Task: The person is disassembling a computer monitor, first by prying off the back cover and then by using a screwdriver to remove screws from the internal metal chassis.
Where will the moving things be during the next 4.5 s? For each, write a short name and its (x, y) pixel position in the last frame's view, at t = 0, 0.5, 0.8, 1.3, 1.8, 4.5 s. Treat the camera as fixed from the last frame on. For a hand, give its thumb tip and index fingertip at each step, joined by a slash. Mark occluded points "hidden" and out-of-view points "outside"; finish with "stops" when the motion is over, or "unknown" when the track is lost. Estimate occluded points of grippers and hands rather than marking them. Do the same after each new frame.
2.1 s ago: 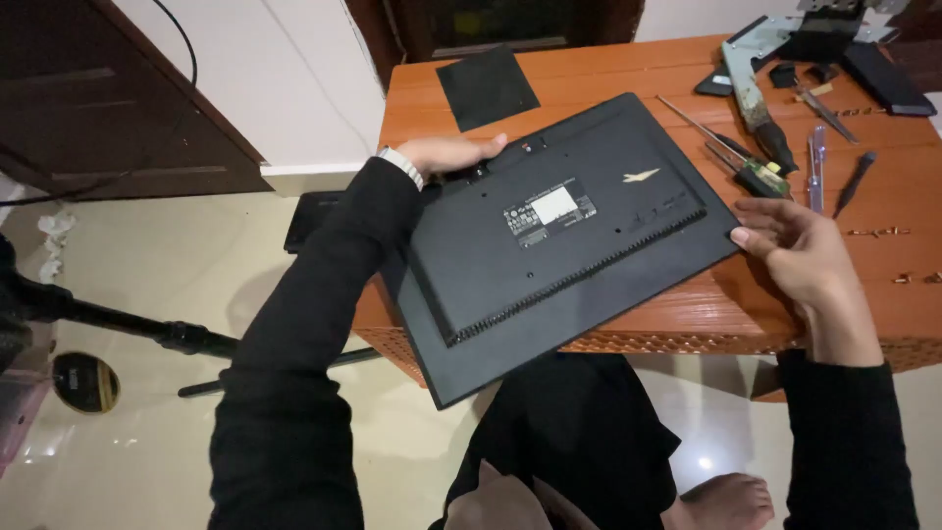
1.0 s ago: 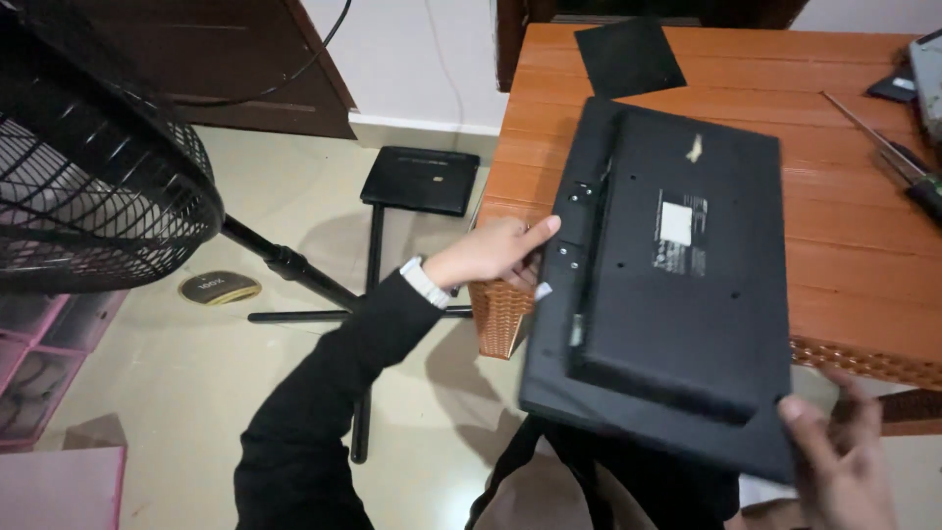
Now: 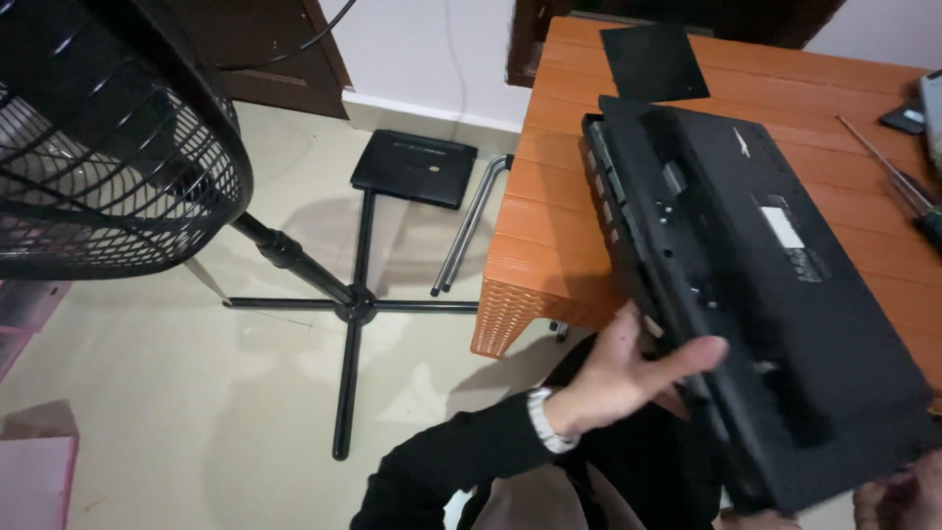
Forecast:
black monitor back cover: (773, 294) (857, 272) (902, 241) (934, 260) (927, 285) hidden
monitor display panel with bezel: (684, 324) (771, 315) (834, 306) (860, 305) (843, 325) (941, 342)
perforated metal chassis: hidden hidden (825, 242) (840, 242) hidden (866, 319)
left hand: (715, 348)/(700, 323) (779, 338)/(847, 377) (882, 430)/(898, 436) outside outside (799, 350)/outside

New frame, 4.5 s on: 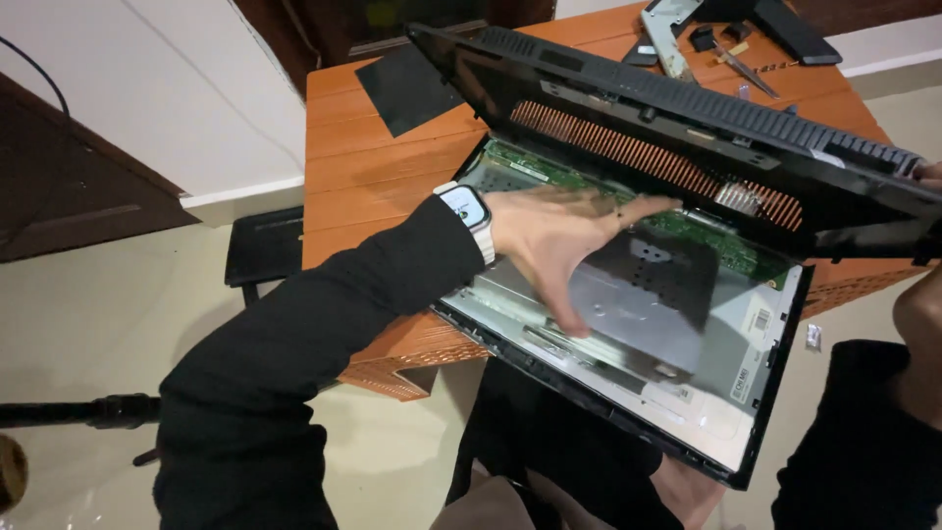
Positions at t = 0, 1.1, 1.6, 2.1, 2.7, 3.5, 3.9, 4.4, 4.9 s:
black monitor back cover: hidden hidden hidden (680, 139) (619, 238) (636, 254) (638, 273) (630, 282) (620, 273)
monitor display panel with bezel: (626, 309) (626, 309) (626, 309) (626, 309) (626, 309) (626, 309) (611, 307) (613, 301) (607, 292)
perforated metal chassis: (626, 287) (634, 195) (677, 269) (646, 285) (587, 331) (587, 331) hidden hidden hidden
left hand: (579, 341)/(677, 197) (639, 266)/(643, 102) (635, 335)/(694, 221) (604, 333)/(696, 221) (478, 290)/(479, 300) (479, 149)/(479, 136) (459, 181)/(458, 143) (463, 199)/(461, 155) (469, 191)/(466, 151)

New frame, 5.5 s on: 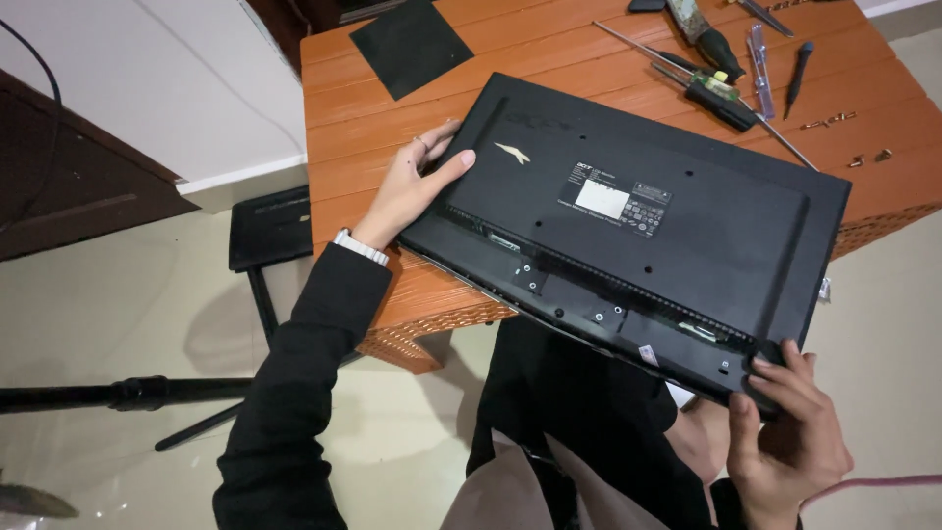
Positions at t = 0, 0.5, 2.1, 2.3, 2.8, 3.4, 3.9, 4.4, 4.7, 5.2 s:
black monitor back cover: (626, 233) (624, 235) (541, 283) (544, 277) (500, 267) (504, 245) (487, 250) (494, 242) (498, 233) (522, 225)
monitor display panel with bezel: (621, 243) (615, 244) (580, 269) (579, 262) (529, 255) (546, 225) (526, 234) (514, 237) stops
left hand: (469, 157)/(460, 119) (475, 159)/(466, 120) (500, 77)/(470, 100) (501, 79)/(476, 90) (501, 84)/(482, 74) (495, 81)/(485, 67) (484, 69)/(466, 38) (318, 188)/(298, 178) (360, 199)/(337, 184) (369, 200)/(369, 191)
right hand: (743, 387)/(758, 377) (745, 390)/(755, 378) (692, 418)/(762, 322) (698, 406)/(764, 290) (649, 375)/(653, 362) (606, 376)/(627, 350) (597, 390)/(609, 352) (581, 380)/(633, 307) (599, 361)/(647, 266) (642, 339)/(676, 249)

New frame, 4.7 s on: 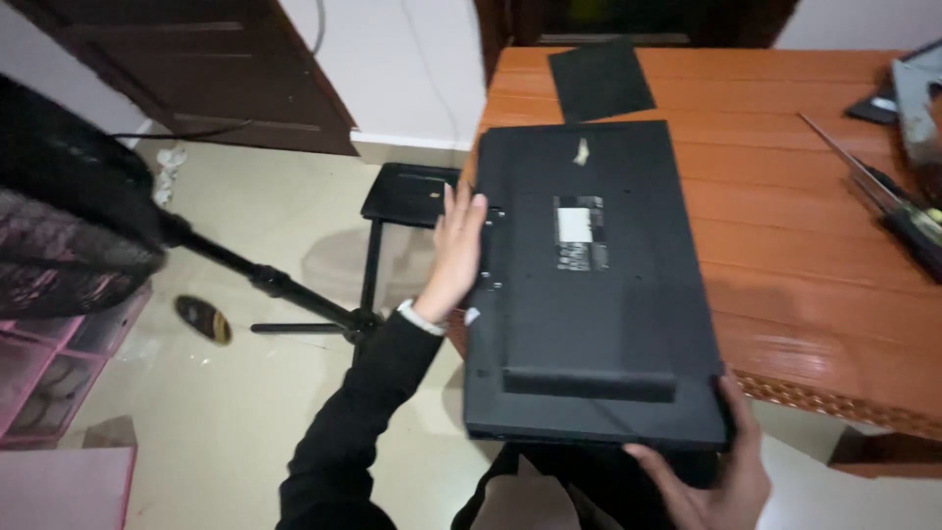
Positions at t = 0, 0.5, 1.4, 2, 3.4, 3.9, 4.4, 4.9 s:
black monitor back cover: (589, 280) (615, 283) (624, 294) (630, 280) (609, 288) (610, 285) (608, 281) (587, 283)
monitor display panel with bezel: (589, 286) (615, 288) (623, 300) (631, 288) (608, 293) (608, 290) (607, 287) (586, 288)
left hand: (481, 200)/(468, 179) (487, 205)/(492, 195) (514, 228)/(499, 198) (531, 207)/(514, 175) (523, 234)/(497, 191) (515, 230)/(495, 195) (510, 231)/(482, 201) (602, 497)/(620, 460)
right hand: (633, 445)/(727, 378) (691, 449)/(771, 377) (686, 479)/(785, 408) (649, 474)/(753, 409) (703, 446)/(710, 407) (713, 461)/(712, 454) (710, 475)/(713, 449) (626, 486)/(644, 468)

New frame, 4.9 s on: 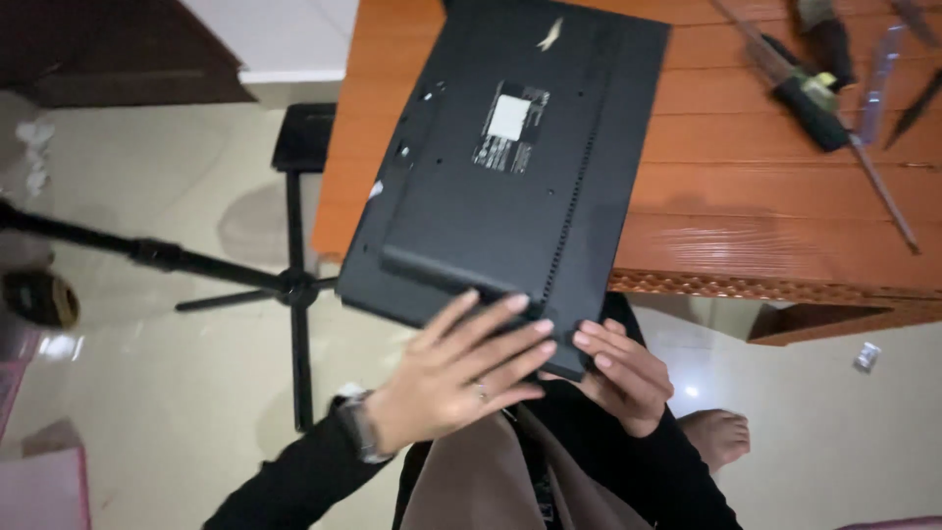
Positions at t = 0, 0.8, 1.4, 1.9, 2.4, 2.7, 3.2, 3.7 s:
black monitor back cover: (508, 177) (521, 176) (525, 174) (522, 174) (515, 174) (516, 173) (514, 168) (519, 146)
monitor display panel with bezel: (508, 183) (521, 182) (525, 180) (522, 180) (516, 179) (517, 178) (515, 174) (521, 152)
left hand: (546, 387)/(555, 346) (536, 378)/(560, 356) (432, 308)/(373, 256) (413, 314)/(339, 230) (404, 302)/(373, 252) (401, 302)/(402, 279) (409, 296)/(413, 284) (445, 310)/(424, 275)
right hand: (572, 375)/(586, 354) (562, 338)/(555, 315) (563, 348)/(552, 320) (546, 391)/(539, 344) (564, 373)/(536, 358) (555, 355)/(532, 356) (546, 346)/(558, 341) (652, 304)/(645, 293)

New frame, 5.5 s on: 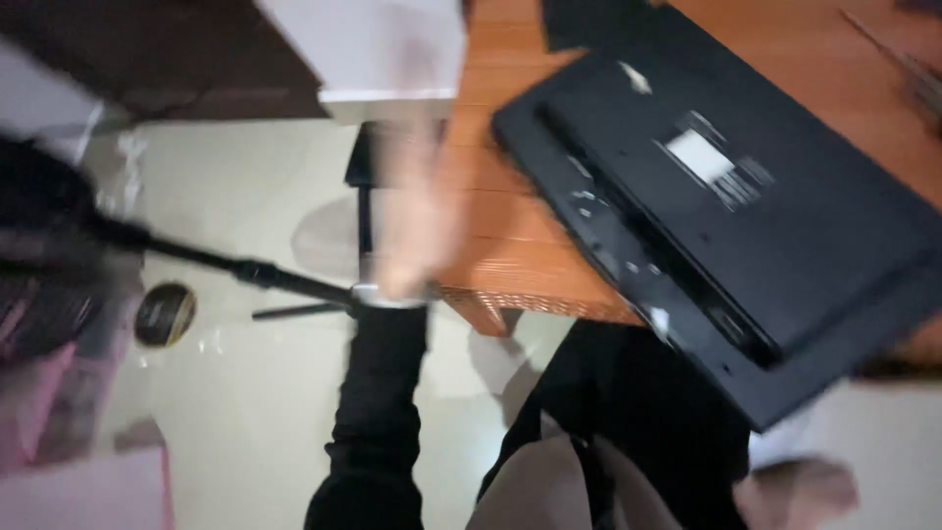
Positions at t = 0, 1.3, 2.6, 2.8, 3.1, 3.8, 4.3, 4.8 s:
black monitor back cover: (714, 206) (707, 208) (713, 248) (712, 239) (704, 241) (713, 234) (713, 227) (717, 224)
monitor display panel with bezel: (714, 212) (705, 216) (713, 255) (712, 246) (704, 248) (712, 240) (712, 234) (717, 231)
left hand: (477, 161)/(424, 82) (503, 160)/(495, 151) (500, 337)/(499, 296) (497, 327)/(504, 294) (476, 306)/(506, 299) (575, 348)/(564, 336) (683, 348)/(680, 334) (678, 345)/(679, 336)
right hand: (783, 499)/(791, 493) (904, 348)/outside (916, 378)/outside (720, 363)/(754, 340) (696, 351)/(720, 323) (719, 351)/(753, 349) (815, 345)/(811, 345) (830, 356)/(796, 339)

